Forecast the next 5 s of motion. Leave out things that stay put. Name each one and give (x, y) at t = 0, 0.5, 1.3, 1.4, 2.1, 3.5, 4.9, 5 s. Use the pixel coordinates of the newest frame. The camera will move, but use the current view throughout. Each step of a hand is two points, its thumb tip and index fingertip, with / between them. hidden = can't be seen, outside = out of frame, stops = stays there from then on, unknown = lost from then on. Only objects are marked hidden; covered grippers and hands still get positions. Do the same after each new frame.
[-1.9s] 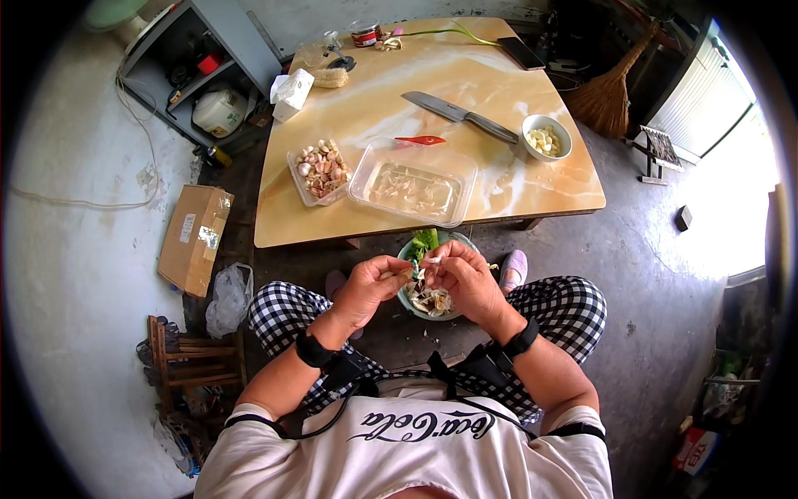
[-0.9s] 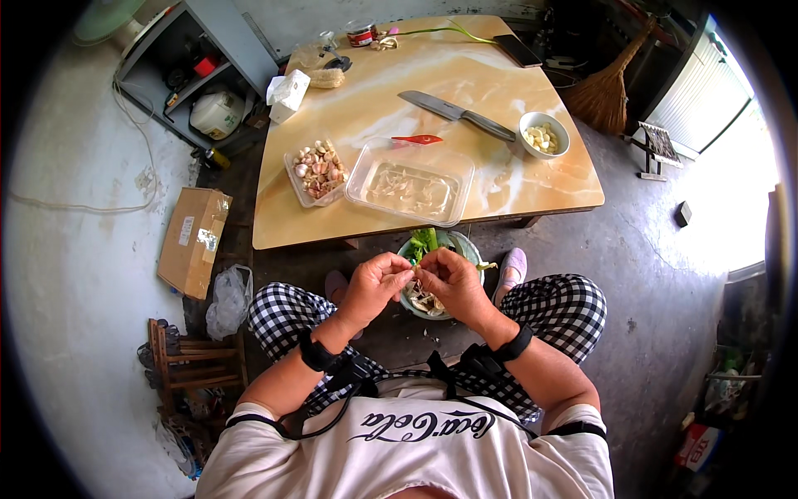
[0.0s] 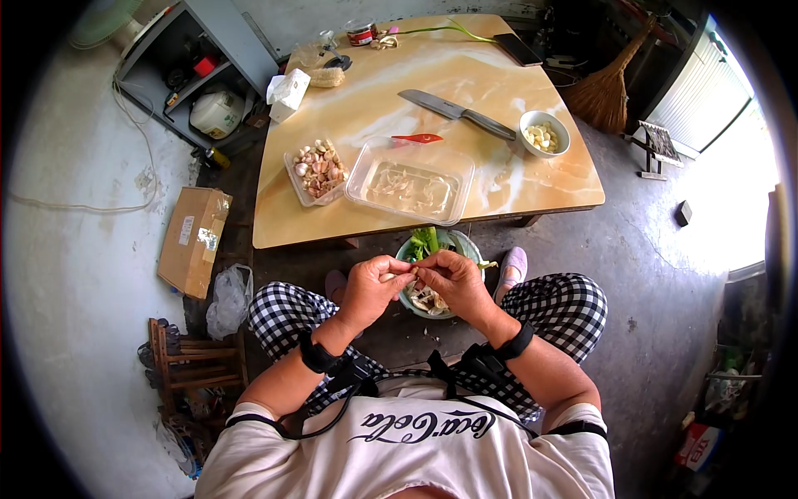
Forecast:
right hand: (419, 270)/(418, 269) (422, 267)/(418, 266) (422, 267)/(417, 267) (422, 267)/(417, 267) (421, 270)/(419, 264) (428, 263)/(432, 261) (418, 281)/(418, 272) (418, 282)/(418, 272)

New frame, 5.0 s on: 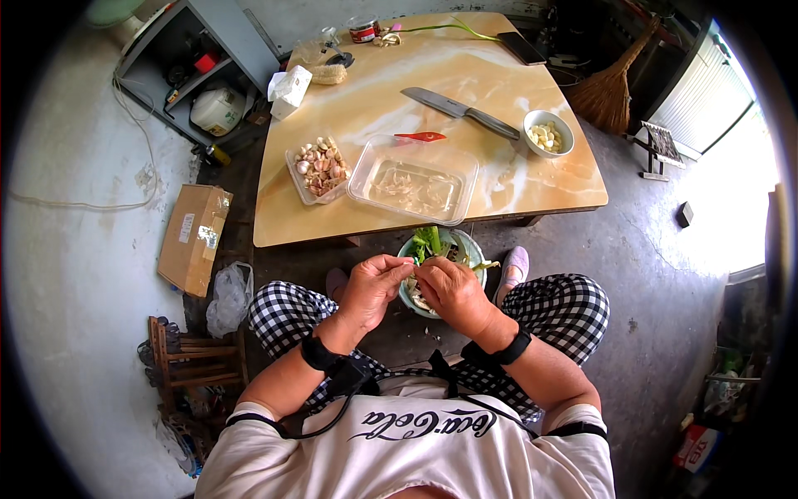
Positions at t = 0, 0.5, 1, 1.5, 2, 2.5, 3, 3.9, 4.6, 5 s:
left hand: (407, 267)/(411, 263) (408, 269)/(413, 264) (408, 267)/(411, 266) (409, 263)/(414, 257) (416, 270)/(418, 258) (415, 275)/(417, 265) (415, 272)/(417, 263) (414, 268)/(412, 262) (393, 256)/(399, 256) (397, 257)/(399, 255)
right hand: (421, 282)/(421, 272) (429, 272)/(432, 267) (420, 282)/(422, 274) (425, 270)/(428, 271) (421, 267)/(423, 272) (424, 268)/(420, 274) (423, 270)/(421, 275) (423, 267)/(427, 270) (432, 269)/(432, 269) (425, 279)/(430, 276)

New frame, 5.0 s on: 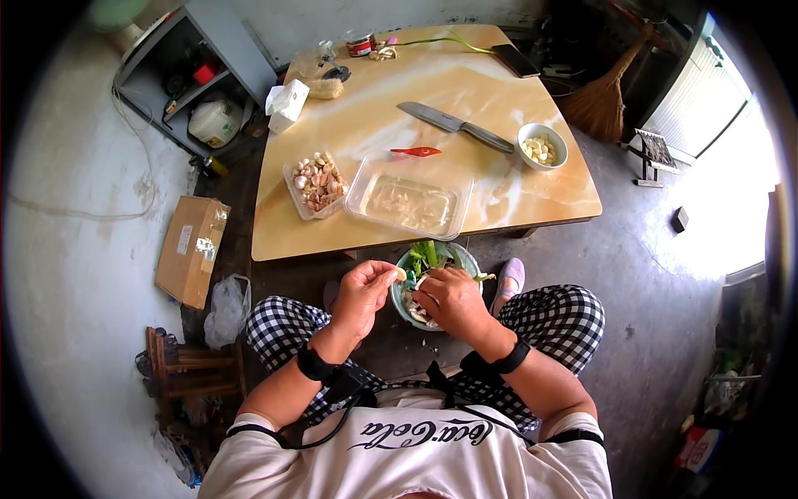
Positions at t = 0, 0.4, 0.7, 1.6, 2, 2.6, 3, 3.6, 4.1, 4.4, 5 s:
garlic clove: (400, 274) (405, 266) (421, 279) (444, 265) (555, 148) hidden hidden hidden hidden hidden hidden
left hand: (394, 272)/(396, 270) (398, 263)/(400, 261) (417, 280)/(418, 276) (391, 290)/(388, 294) (380, 292)/(385, 280) (396, 287)/(401, 287) (396, 294)/(401, 294) (394, 293)/(397, 285) (396, 303)/(397, 295) (397, 304)/(400, 299) (405, 308)/(407, 305)
right hand: (422, 293)/(426, 289) (427, 292)/(426, 281) (422, 287)/(431, 287) (450, 264)/(454, 267) (559, 149)/(561, 155) (433, 276)/(430, 267) (403, 300)/(405, 289) (408, 291)/(407, 280) (410, 303)/(411, 298) (407, 304)/(405, 304) (414, 305)/(413, 308)

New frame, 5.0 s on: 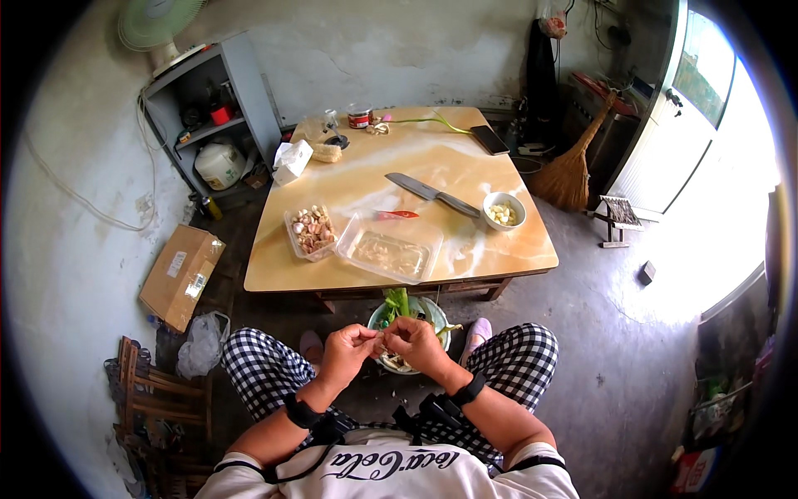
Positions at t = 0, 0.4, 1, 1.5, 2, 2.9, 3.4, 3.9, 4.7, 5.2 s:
left hand: (379, 338)/(381, 336) (377, 330)/(382, 326) (367, 326)/(372, 320) (377, 335)/(380, 327) (377, 339)/(381, 330) (376, 333)/(379, 326) (366, 325)/(372, 321) (376, 335)/(380, 327) (377, 336)/(381, 328) (376, 329)/(377, 324)
right hand: (387, 335)/(385, 339) (391, 326)/(389, 331) (391, 323)/(392, 327) (382, 332)/(386, 329) (385, 332)/(386, 333) (384, 328)/(386, 330) (392, 322)/(392, 323) (384, 329)/(383, 330) (385, 332)/(386, 330) (389, 330)/(393, 332)

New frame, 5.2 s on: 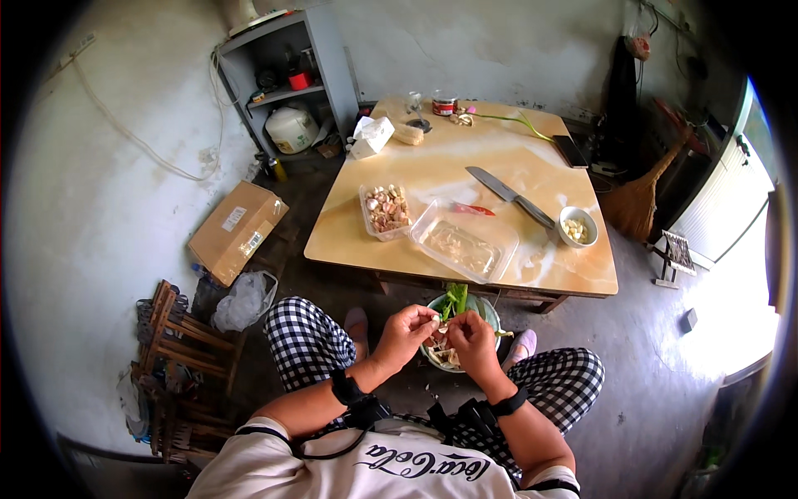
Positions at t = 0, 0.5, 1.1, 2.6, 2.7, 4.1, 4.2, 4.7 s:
right hand: (449, 326)/(452, 328) (446, 323)/(442, 330) (444, 332)/(448, 328) (467, 319)/(459, 327) (469, 316)/(463, 327) (445, 335)/(447, 328) stops

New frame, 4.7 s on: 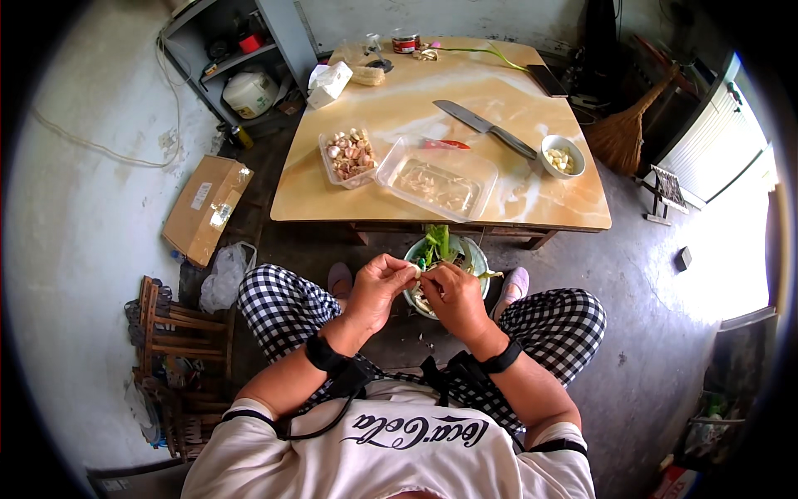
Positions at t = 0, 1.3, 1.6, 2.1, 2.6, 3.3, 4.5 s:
left hand: (410, 268)/(408, 267) (418, 278)/(418, 269) (421, 282)/(421, 274) (416, 280)/(418, 270) (412, 273)/(420, 267) (408, 272)/(418, 263) (420, 289)/(422, 280)
right hand: (426, 282)/(429, 279) (428, 278)/(432, 271) (435, 276)/(439, 273) (432, 273)/(437, 273) (433, 278)/(438, 277) (450, 262)/(450, 272) (430, 280)/(431, 284)

